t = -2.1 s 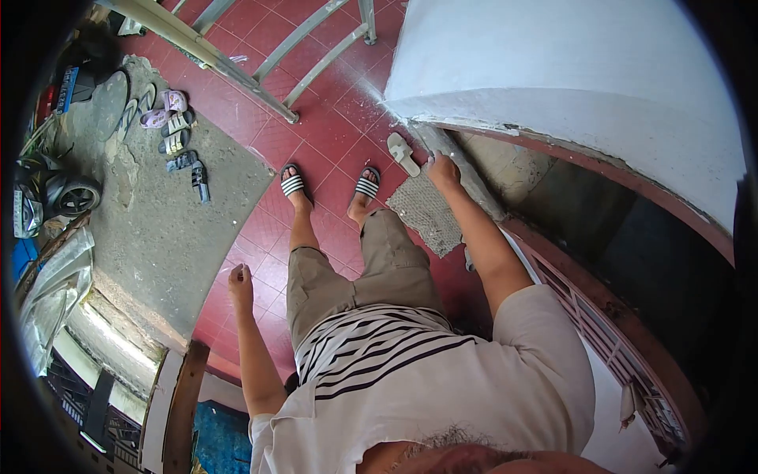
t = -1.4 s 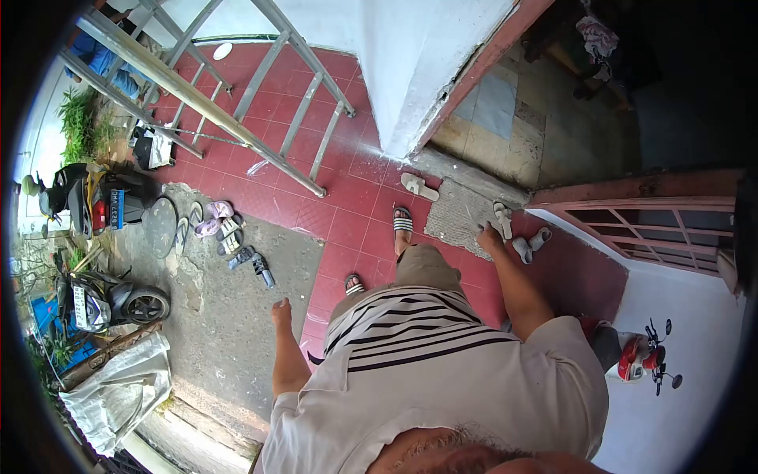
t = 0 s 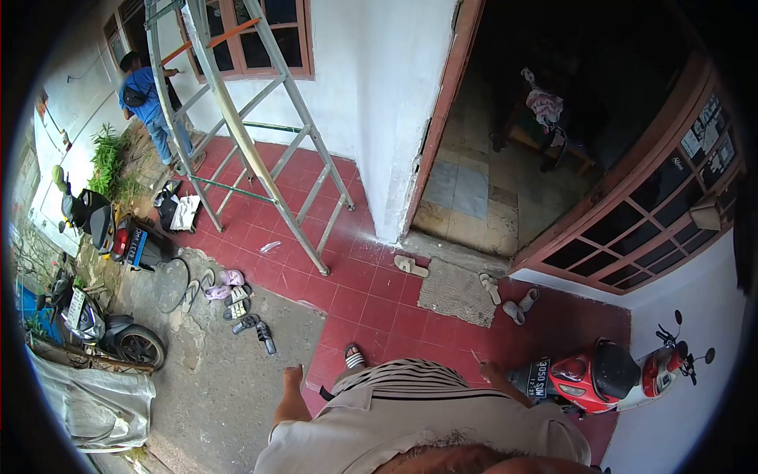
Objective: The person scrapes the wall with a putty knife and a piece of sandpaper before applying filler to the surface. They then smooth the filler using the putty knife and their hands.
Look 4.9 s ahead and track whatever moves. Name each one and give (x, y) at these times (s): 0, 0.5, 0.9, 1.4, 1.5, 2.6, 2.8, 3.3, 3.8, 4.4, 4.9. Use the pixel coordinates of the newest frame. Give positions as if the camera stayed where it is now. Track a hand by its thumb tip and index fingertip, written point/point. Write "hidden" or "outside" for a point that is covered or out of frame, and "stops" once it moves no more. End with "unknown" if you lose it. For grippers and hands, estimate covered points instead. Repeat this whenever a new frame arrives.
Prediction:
putty knife with dark handle: (478, 361) (467, 359) (472, 366) (467, 346) (468, 343) (503, 309) (506, 299) (532, 248) (520, 220) (515, 210) (507, 202)
left hand: (300, 359)/(298, 369) (303, 347)/(301, 355) (303, 351)/(298, 357) (302, 347)/(294, 350) (302, 342)/(295, 345) (404, 208)/(402, 210) (417, 175)/(411, 175) (427, 128)/(419, 127) (427, 119)/(420, 121) (419, 129)/(414, 133) (424, 128)/(418, 131)
right hand: (479, 361)/(480, 361) (469, 360)/(470, 358) (472, 368)/(474, 367) (466, 345)/(469, 341) (466, 342)/(470, 337) (505, 309)/(505, 308) (507, 299)/(506, 299) (531, 250)/(530, 250) (522, 220)/(520, 220) (517, 209)/(515, 209) (508, 202)/(506, 201)

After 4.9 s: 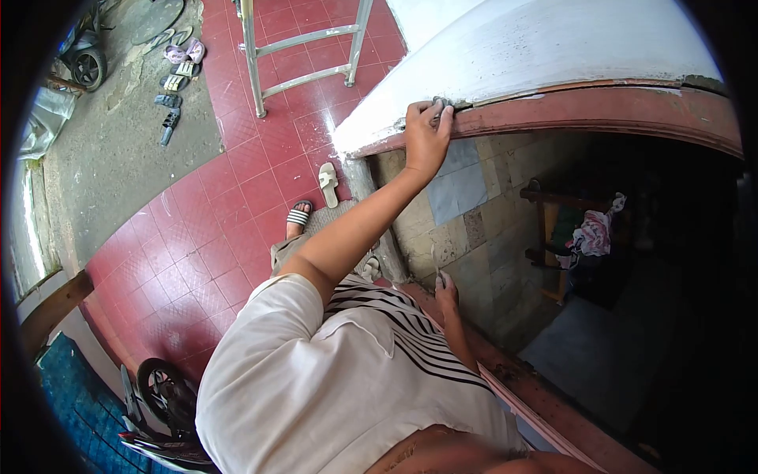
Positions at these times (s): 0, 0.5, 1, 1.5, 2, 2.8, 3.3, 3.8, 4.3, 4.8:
folded grey piece of sandpaper: (439, 108) (432, 101) (446, 99) (451, 99) (442, 96) (415, 107) (410, 108) (399, 112) (402, 111) (420, 104)
left hand: (447, 106)/(437, 99) (442, 102)/(434, 95) (455, 103)/(447, 94) (457, 104)/(451, 93) (460, 102)/(453, 90) (425, 103)/(418, 98) (418, 104)/(412, 102) (406, 108)/(402, 112) (407, 105)/(405, 109) (428, 103)/(423, 100)

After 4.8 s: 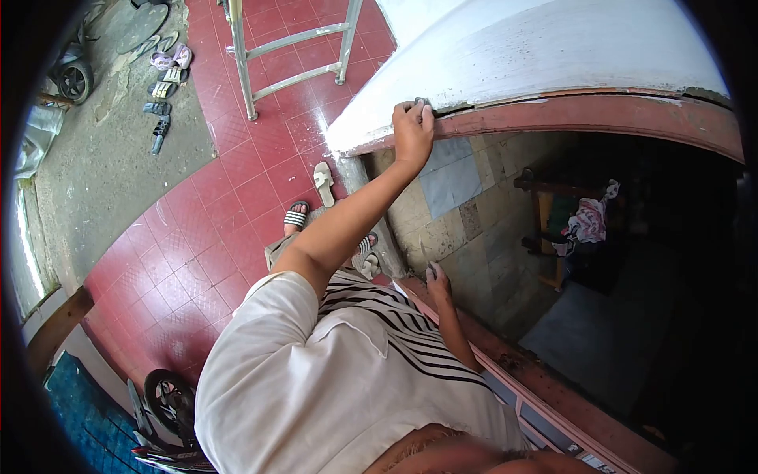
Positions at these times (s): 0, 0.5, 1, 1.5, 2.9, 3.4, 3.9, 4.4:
folded grey piece of sandpaper: (420, 105) (447, 98) (438, 97) (466, 99) (391, 118) stops
left hand: (428, 105)/(423, 101) (453, 106)/(448, 94) (452, 104)/(447, 92) (474, 109)/(469, 96) (395, 113)/(392, 113) (397, 113)/(394, 114) (401, 112)/(399, 113) (402, 110)/(399, 110)

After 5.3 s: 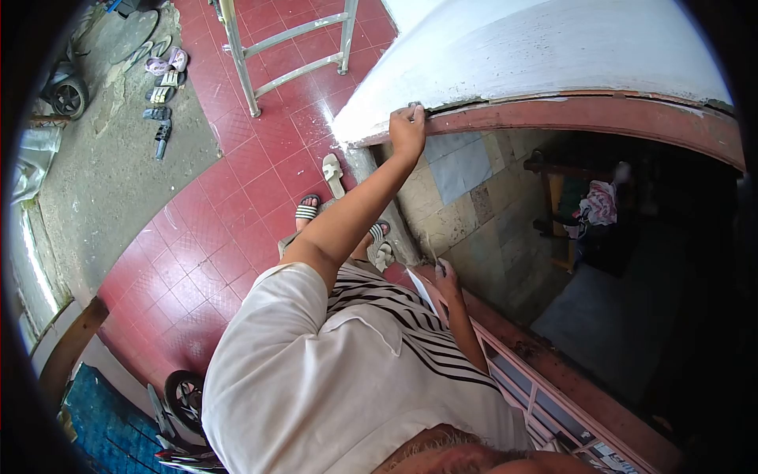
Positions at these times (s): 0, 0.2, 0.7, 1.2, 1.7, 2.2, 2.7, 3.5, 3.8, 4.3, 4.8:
putty knife with dark handle: (437, 261) (436, 263) (406, 299) (346, 305) (302, 342) (251, 293) (248, 304) (226, 237) (174, 184) (192, 185) (178, 187)
folded grey piece of sandpaper: (415, 108) (402, 107) hidden hidden hidden hidden hidden (155, 157) (164, 193) (165, 187) (185, 144)
left hand: (419, 104)/(413, 104) (406, 102)/(402, 106) (269, 159)/(257, 160) (179, 207)/(173, 208) (146, 191)/(145, 197) (130, 157)/(130, 160) (138, 155)/(140, 158) (157, 142)/(165, 144) (170, 177)/(177, 179) (169, 172)/(172, 180) (181, 135)/(191, 139)
right hand: (437, 262)/(440, 255) (435, 266)/(438, 259) (406, 300)/(411, 294) (345, 304)/(350, 300) (301, 342)/(304, 339) (247, 298)/(257, 296) (246, 308)/(253, 306) (215, 244)/(225, 248) (161, 197)/(167, 208) (184, 197)/(183, 202) (168, 207)/(183, 199)

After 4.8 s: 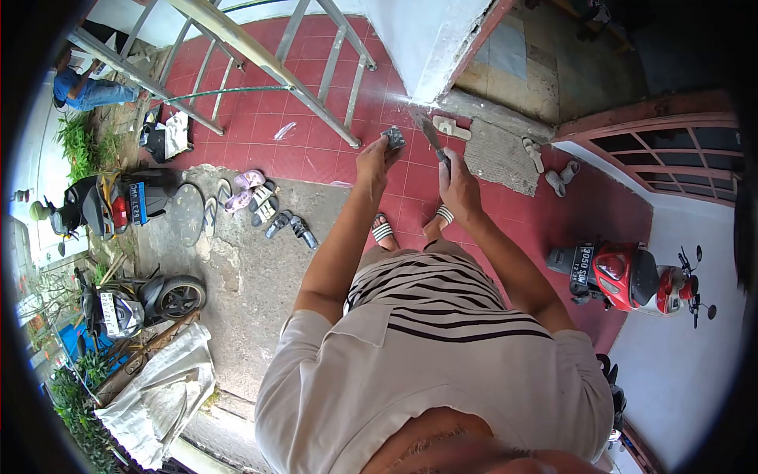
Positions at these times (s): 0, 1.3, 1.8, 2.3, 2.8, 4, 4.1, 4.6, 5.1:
putty knife with dark handle: (436, 145) (505, 170) (518, 153) (505, 136) (468, 129) (435, 129) stops
folded grey piece of sandpaper: (392, 139) (427, 151) (440, 136) (443, 113) (423, 118) (423, 107) (423, 103) (423, 95) (424, 94)
left hand: (385, 135)/(392, 134) (423, 144)/(424, 145) (435, 130)/(435, 131) (438, 108)/(438, 110) (417, 113)/(415, 115) (417, 105)/(417, 107) (419, 101)/(419, 102) (420, 90)/(419, 91) (418, 89)/(419, 90)
right hand: (441, 163)/(446, 149) (505, 174)/(503, 179) (518, 155)/(516, 163) (510, 140)/(509, 149) (476, 132)/(473, 137) (442, 129)/(439, 127) stops

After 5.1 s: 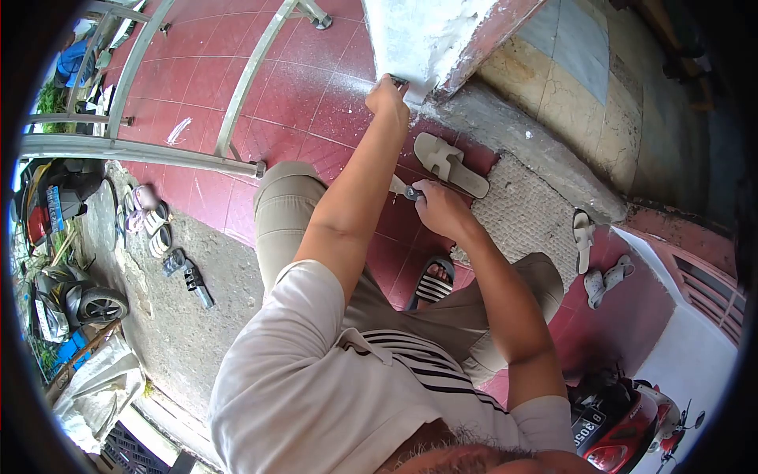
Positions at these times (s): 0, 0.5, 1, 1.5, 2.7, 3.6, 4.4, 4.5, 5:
putty knife with dark handle: (406, 191) (412, 185) (384, 167) stops
folded grey piece of sandpaper: (398, 83) (393, 81) (355, 80) (387, 94) (410, 88) stops
left hand: (385, 71)/(389, 73) (380, 69)/(382, 71) (340, 71)/(344, 74) (375, 83)/(374, 88) (340, 69)/(350, 73) (333, 63)/(344, 67) (337, 64)/(349, 67) stops
right hand: (421, 194)/(421, 188) (432, 192)/(428, 183) (400, 179)/(403, 173) (391, 101)/(378, 108) (415, 82)/(412, 82) (412, 81)/(408, 81) stops

